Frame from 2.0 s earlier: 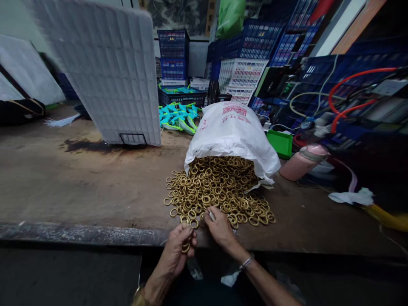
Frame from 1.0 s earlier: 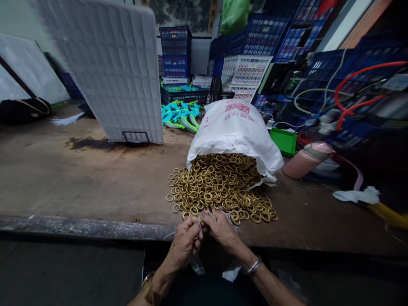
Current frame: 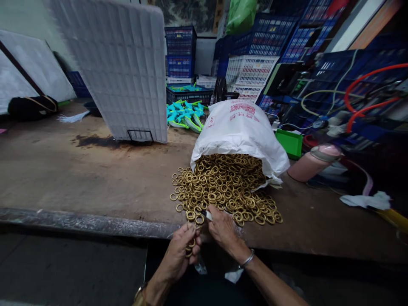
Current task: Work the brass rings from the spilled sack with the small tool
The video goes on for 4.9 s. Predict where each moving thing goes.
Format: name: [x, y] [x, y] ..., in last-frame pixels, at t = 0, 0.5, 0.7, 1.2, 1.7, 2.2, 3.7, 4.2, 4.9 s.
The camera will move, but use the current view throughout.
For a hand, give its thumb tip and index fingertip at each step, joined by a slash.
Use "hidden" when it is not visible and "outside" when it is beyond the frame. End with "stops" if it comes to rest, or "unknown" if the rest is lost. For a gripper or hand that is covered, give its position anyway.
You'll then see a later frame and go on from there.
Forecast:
small white-handled blade tool: [208, 215] [199, 209] [202, 210] [205, 218] [207, 216] [205, 215] [213, 208] [212, 194] [217, 198]
handful of brass rings: [190, 246] [182, 241] [183, 237] [187, 227] [190, 226] [190, 226] [190, 241] [185, 238] [189, 229]
left hand: [197, 228]/[198, 235] [184, 222]/[188, 228] [187, 219]/[188, 226] [193, 218]/[195, 224] [197, 220]/[197, 229] [194, 220]/[196, 228] [194, 223]/[196, 231] [190, 221]/[189, 224] [195, 214]/[195, 218]
right hand: [214, 219]/[208, 215] [204, 212]/[202, 209] [206, 214]/[201, 211] [197, 216]/[200, 224] [196, 213]/[201, 222] [197, 212]/[200, 224] [218, 211]/[213, 209] [213, 195]/[214, 192] [213, 197]/[211, 197]

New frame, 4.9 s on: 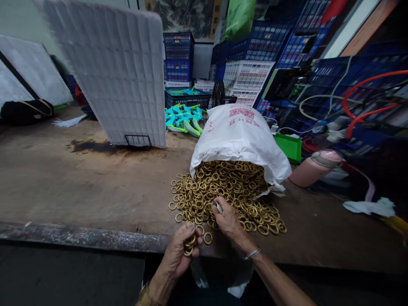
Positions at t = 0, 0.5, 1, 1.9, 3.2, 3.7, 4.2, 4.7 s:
small white-handled blade tool: [218, 207] [215, 221] [215, 220] [207, 230] [207, 237] [206, 238] [206, 238] [237, 255]
handful of brass rings: [189, 244] [196, 236] [199, 233] [197, 235] hidden hidden hidden hidden
left hand: [195, 226]/[195, 230] [201, 220]/[201, 222] [205, 225]/[203, 234] [203, 226]/[200, 235] [222, 260]/[221, 270] unknown
right hand: [214, 206]/[211, 206] [207, 217]/[207, 222] [204, 217]/[208, 226] [212, 234]/[205, 230] [209, 240]/[208, 233] [209, 241]/[209, 232] [216, 247]/[209, 230] [227, 249]/[228, 254]

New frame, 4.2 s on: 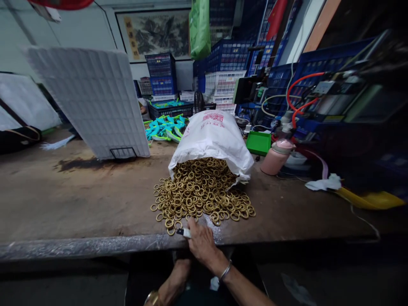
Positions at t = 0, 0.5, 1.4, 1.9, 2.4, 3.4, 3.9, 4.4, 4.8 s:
small white-handled blade tool: [184, 232] [206, 239] [209, 234] [203, 237] [195, 220] [203, 229] [204, 226] [196, 239] [192, 228]
handful of brass rings: hidden [192, 239] [197, 243] [198, 248] [185, 247] [189, 231] [191, 234] [188, 234] [180, 253]
right hand: [194, 238]/[188, 225] [196, 235]/[200, 240] [201, 233]/[201, 242] [210, 244]/[203, 239] [199, 222]/[198, 218] [195, 226]/[196, 232] [197, 225]/[198, 235] [202, 243]/[195, 240] [202, 230]/[195, 225]

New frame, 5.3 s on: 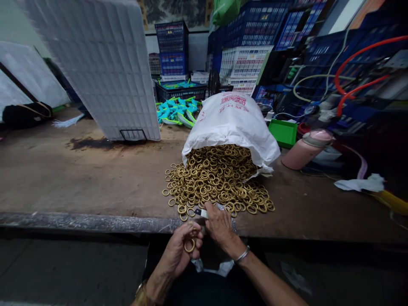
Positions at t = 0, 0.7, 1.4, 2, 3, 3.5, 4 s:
small white-handled blade tool: [201, 212] [211, 211] [216, 214] [214, 214] [216, 216] [205, 224] [208, 212]
handful of brass rings: [189, 243] [190, 237] [200, 219] [198, 221] [199, 220] [196, 225] [208, 241]
left hand: [194, 224]/[199, 227] [196, 221]/[196, 220] [204, 217]/[202, 222] [204, 219]/[203, 225] [199, 217]/[199, 225] [200, 219]/[198, 228] [205, 238]/[205, 248]
right hand: [211, 217]/[205, 211] [211, 213]/[208, 213] [205, 214]/[208, 222] [203, 213]/[207, 220] [208, 214]/[206, 218] [214, 231]/[202, 223] [215, 219]/[207, 213]

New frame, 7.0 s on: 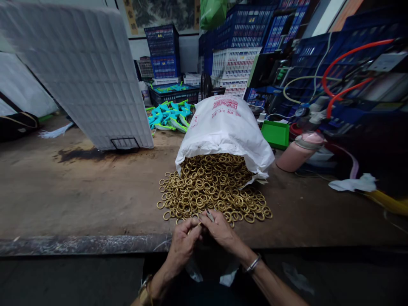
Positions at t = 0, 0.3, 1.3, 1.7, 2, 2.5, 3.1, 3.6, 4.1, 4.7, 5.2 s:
small white-handled blade tool: [210, 216] [209, 215] [203, 220] [195, 227] [188, 225] [196, 221] [200, 221] [202, 220] [203, 218] [196, 226] [191, 227]
handful of brass rings: [196, 227] [198, 227] [193, 229] [156, 238] [157, 237] [170, 229] [183, 230] [187, 228] [186, 227] [181, 232] [140, 240]
left hand: [202, 225]/[203, 234] [200, 223]/[200, 234] [193, 227]/[193, 237] [159, 218]/[161, 224] [159, 221]/[163, 218] [174, 223]/[175, 228] [191, 226]/[191, 231] [191, 221]/[191, 232] [187, 222]/[187, 232] [188, 227]/[187, 234] [144, 220]/[147, 225]
right hand: [200, 215]/[205, 224] [201, 213]/[204, 224] [211, 225]/[204, 223] [202, 230]/[194, 225] [195, 229]/[190, 224] [196, 224]/[192, 223] [192, 218]/[195, 227] [192, 216]/[197, 226] [196, 217]/[195, 226] [200, 229]/[195, 227] [200, 230]/[191, 226]

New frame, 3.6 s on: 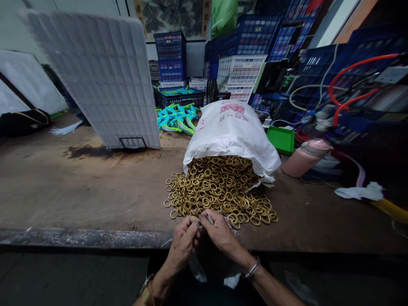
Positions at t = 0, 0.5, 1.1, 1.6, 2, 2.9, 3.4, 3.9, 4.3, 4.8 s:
small white-handled blade tool: [210, 219] [211, 217] [203, 225] [198, 226] [187, 234] [190, 231] [205, 227] [204, 231] [205, 230] [209, 226]
handful of brass rings: [196, 226] [195, 224] [190, 229] [151, 235] [147, 232] [158, 246] [187, 238] [186, 240] [188, 239] [191, 240]
left hand: [200, 219]/[199, 230] [197, 220]/[196, 230] [197, 224]/[196, 232] [155, 216]/[157, 221] [147, 217]/[151, 213] [163, 227]/[164, 228] [192, 234]/[193, 235] [195, 233]/[196, 238] [196, 234]/[198, 239] [196, 235]/[195, 243]
right hand: [200, 215]/[205, 225] [204, 216]/[203, 225] [207, 228]/[202, 226] [207, 230]/[197, 225] [191, 237]/[185, 225] [194, 235]/[192, 227] [197, 223]/[198, 226] [196, 226]/[198, 233] [197, 225]/[201, 235] [201, 226]/[201, 234]

